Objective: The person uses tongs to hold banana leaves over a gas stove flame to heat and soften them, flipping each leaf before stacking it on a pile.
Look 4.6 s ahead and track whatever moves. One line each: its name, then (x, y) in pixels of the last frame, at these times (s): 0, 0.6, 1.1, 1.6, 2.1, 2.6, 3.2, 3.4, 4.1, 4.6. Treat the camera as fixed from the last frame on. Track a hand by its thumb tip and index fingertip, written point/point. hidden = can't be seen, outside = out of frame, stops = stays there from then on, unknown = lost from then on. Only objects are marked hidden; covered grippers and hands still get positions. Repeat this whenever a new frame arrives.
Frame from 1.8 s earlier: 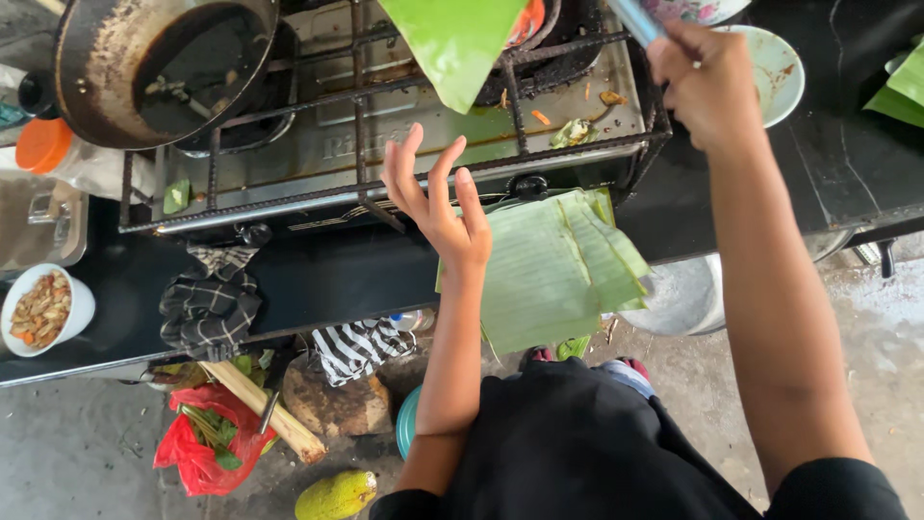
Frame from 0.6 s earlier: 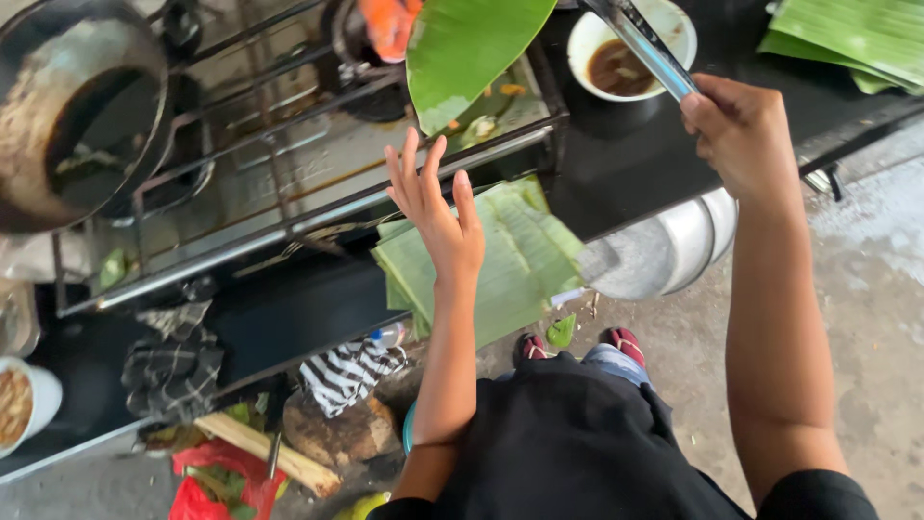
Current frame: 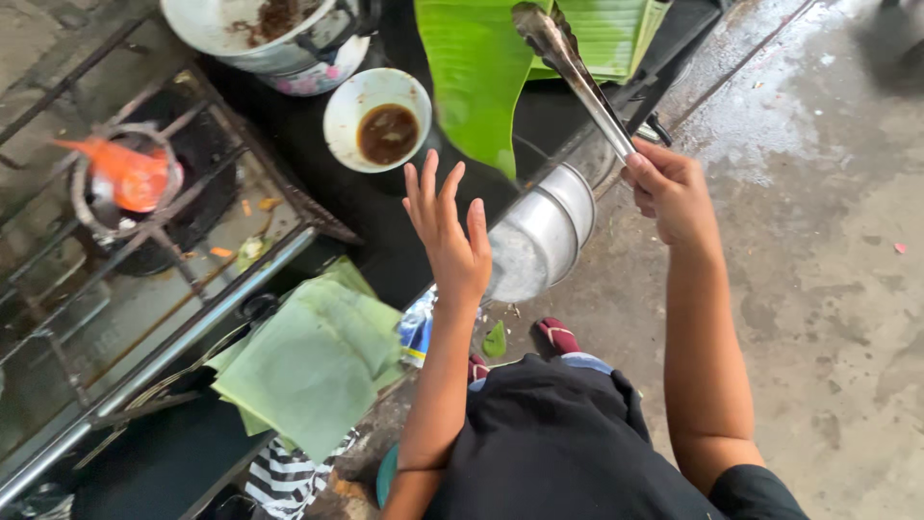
metal tongs: (580, 84) (621, 104) (691, 112) (431, 157) (248, 336) (197, 369) (217, 348) (232, 329) (260, 234) (295, 201)
tapered banana leaf piece: (474, 69) (538, 42) stops
large banana leaf sheets: hidden hidden hidden hidden hidden hidden hidden hidden (259, 291) (132, 279)
small banana leaf sheets: (300, 370) (300, 370) (300, 370) (300, 370) (300, 370) (300, 370) (300, 377) (285, 394) (220, 430) (215, 348)
left hand: (478, 202)/(460, 168) (570, 158)/(557, 126) (559, 165)/(545, 133) (424, 290)/(405, 272) (289, 389)/(258, 409) (286, 378)/(272, 393) (271, 365)/(267, 371) (246, 378)/(243, 383) (173, 454)/(159, 441) (206, 408)/(188, 402)
right hand: (632, 158)/(619, 144) (627, 157)/(615, 158) (708, 170)/(703, 169) (506, 204)/(500, 203) (335, 325)/(333, 314) (290, 347)/(285, 335) (308, 328)/(301, 314) (318, 316)/(313, 302) (346, 262)/(348, 256) (361, 275)/(359, 274)

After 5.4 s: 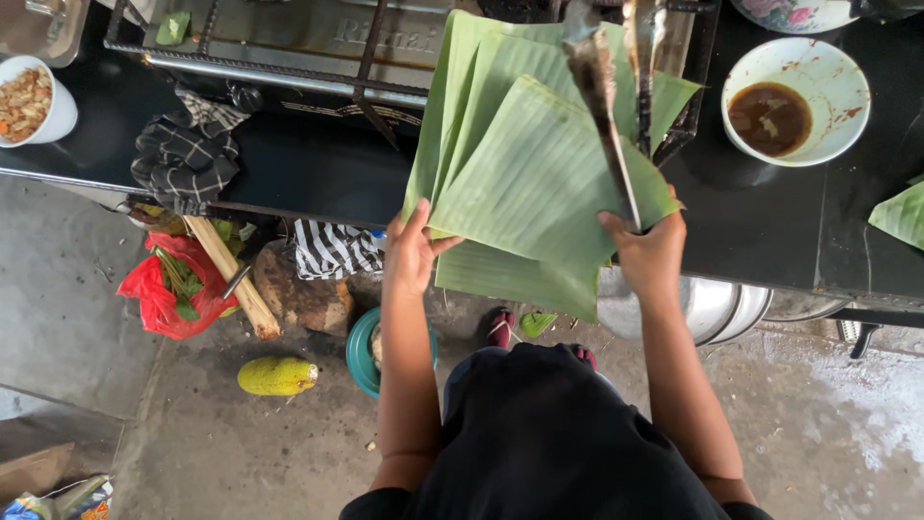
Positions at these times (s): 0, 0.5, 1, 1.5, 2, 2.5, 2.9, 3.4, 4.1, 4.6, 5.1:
metal tongs: (621, 116) (819, 162) (871, 215) (872, 189) (600, 193) (662, 54) (691, 12) (679, 5) (692, 32) (725, 32) (729, 17)
large banana leaf sheets: (469, 94) (501, 119) (508, 81) (537, 69) (500, 48) outside outside outside outside outside outside
small banana leaf sheets: (546, 176) (683, 182) (739, 242) (714, 240) stops
left hand: (426, 208)/(437, 199) (454, 201)/(452, 194) (443, 170)/(426, 148) (474, 153)/(456, 131) (467, 130)/(441, 109) (478, 105)/(446, 59) (537, 76)/(499, 14) (560, 76)/(528, 14) (571, 80)/(539, 16) (575, 80)/(548, 17) (574, 80)/(546, 21)
right hand: (600, 214)/(627, 188) (725, 232)/(734, 236) (788, 284)/(800, 289) (805, 289)/(791, 276) (634, 274)/(600, 270) (680, 105)/(655, 123) (709, 41)/(695, 78) (713, 41)/(698, 88) (736, 62)/(722, 110) (765, 70)/(745, 114) (763, 57)/(744, 107)

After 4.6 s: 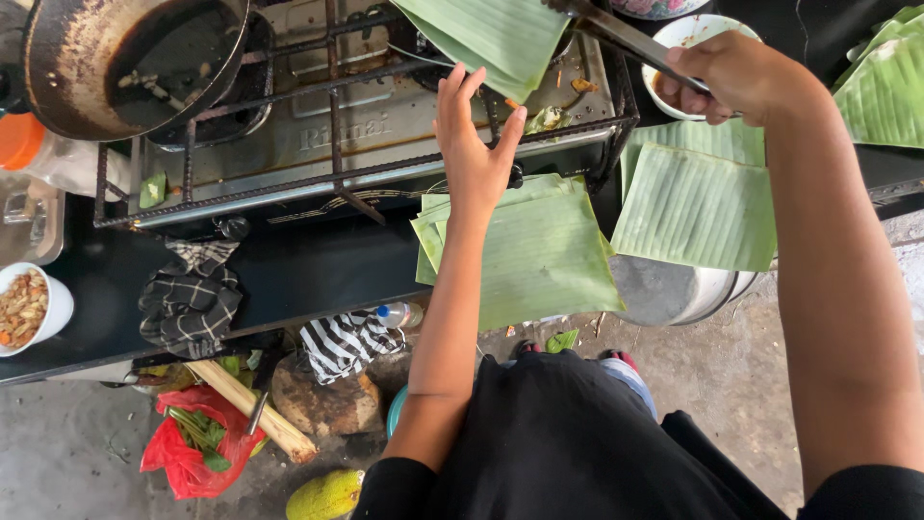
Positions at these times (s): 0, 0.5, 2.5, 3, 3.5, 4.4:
metal tongs: (628, 38) (626, 26) hidden (513, 53) (512, 48) (468, 47)
large banana leaf sheets: (488, 38) (492, 21) hidden (469, 21) (472, 17) (444, 10)
left hand: (523, 112)/(484, 72) (522, 113)/(483, 75) (500, 122)/(461, 89) (451, 121)/(407, 90) (458, 124)/(419, 92) (471, 125)/(432, 90)
right hand: (672, 55)/(671, 93) (665, 46)/(667, 88) outside (587, 95)/(588, 73) (559, 93)/(585, 79) (514, 99)/(526, 91)

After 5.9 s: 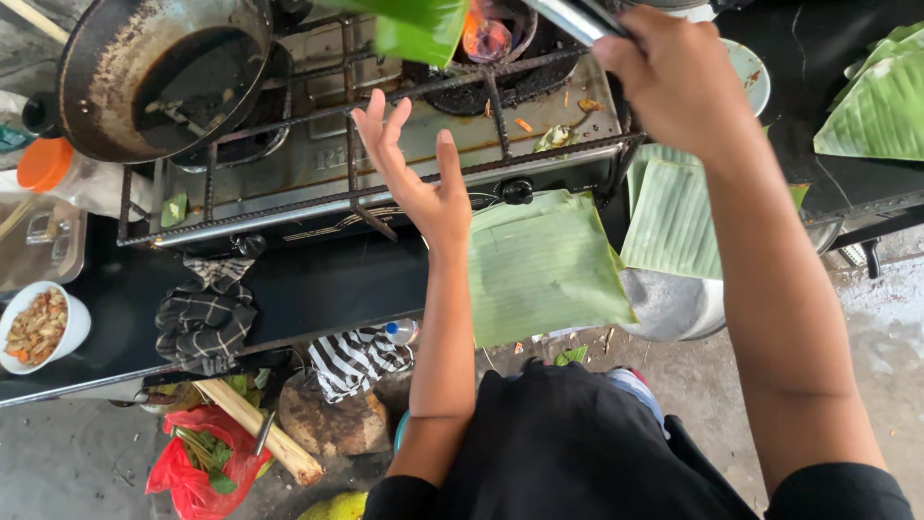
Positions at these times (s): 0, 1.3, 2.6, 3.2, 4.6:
metal tongs: (575, 17) (640, 75) (578, 81) hidden (622, 68)
large banana leaf sheets: (411, 23) (486, 67) (530, 47) (541, 34) (484, 57)
left hand: (445, 131)/(408, 104) (483, 130)/(451, 97) (470, 139)/(435, 107) (470, 137)/(433, 104) (490, 148)/(464, 114)
right hand: (601, 47)/(621, 48) (693, 76)/(693, 115) (656, 119)/(672, 109) (675, 46)/(702, 38) (664, 88)/(662, 124)

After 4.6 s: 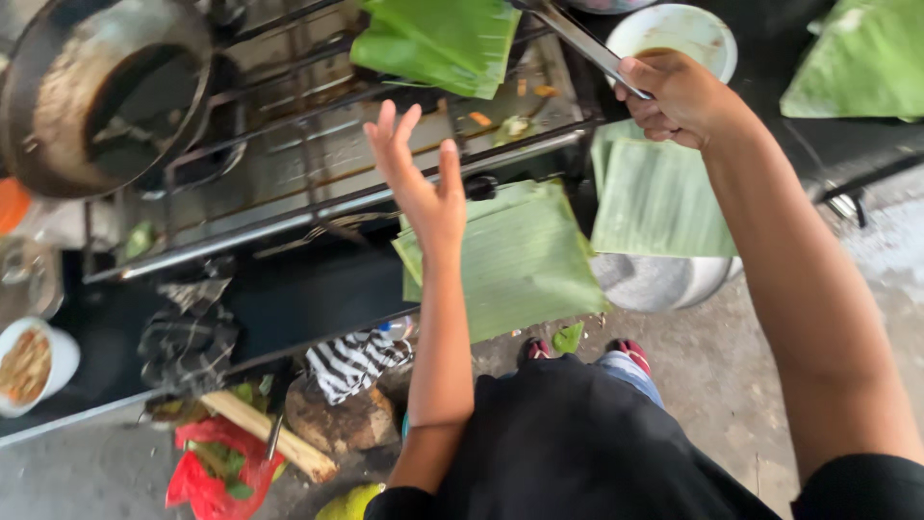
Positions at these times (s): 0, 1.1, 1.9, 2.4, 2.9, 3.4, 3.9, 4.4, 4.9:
metal tongs: (580, 40) outside (852, 174) (789, 135) (716, 135) (592, 52) (552, 36) (559, 38) (557, 8)
large banana leaf sheets: (437, 43) (840, 69) stops
small banana leaf sheets: (658, 195) (658, 195) (674, 141) (578, 93) (437, 21) (396, 49) (392, 45) (396, 44) (385, 42)
left hand: (451, 142)/(418, 111) (652, 236)/(690, 193) (676, 182)/(676, 175) unknown
right hand: (627, 57)/(629, 95) outside (914, 240)/(881, 253) (856, 204)/(809, 223) (777, 207)/(740, 222) (649, 75)/(637, 107) (605, 50)/(611, 85) (607, 42)/(624, 81) (605, 20)/(617, 53)

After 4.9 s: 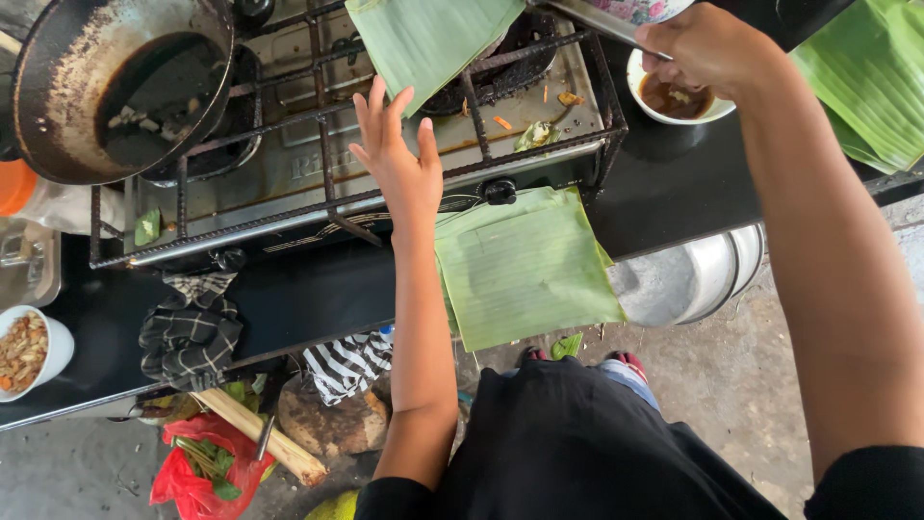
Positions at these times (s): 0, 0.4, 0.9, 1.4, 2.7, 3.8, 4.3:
metal tongs: (598, 19) (616, 11) (620, 12) (626, 11) hidden (459, 81) (450, 84)
small banana leaf sheets: (430, 40) (455, 35) (459, 31) (465, 30) hidden (454, 34) (443, 35)
left hand: (425, 122)/(411, 91) (440, 121)/(426, 91) (449, 123)/(436, 92) (451, 124)/(439, 93) (442, 121)/(427, 90) (406, 134)/(390, 104) (409, 136)/(392, 105)

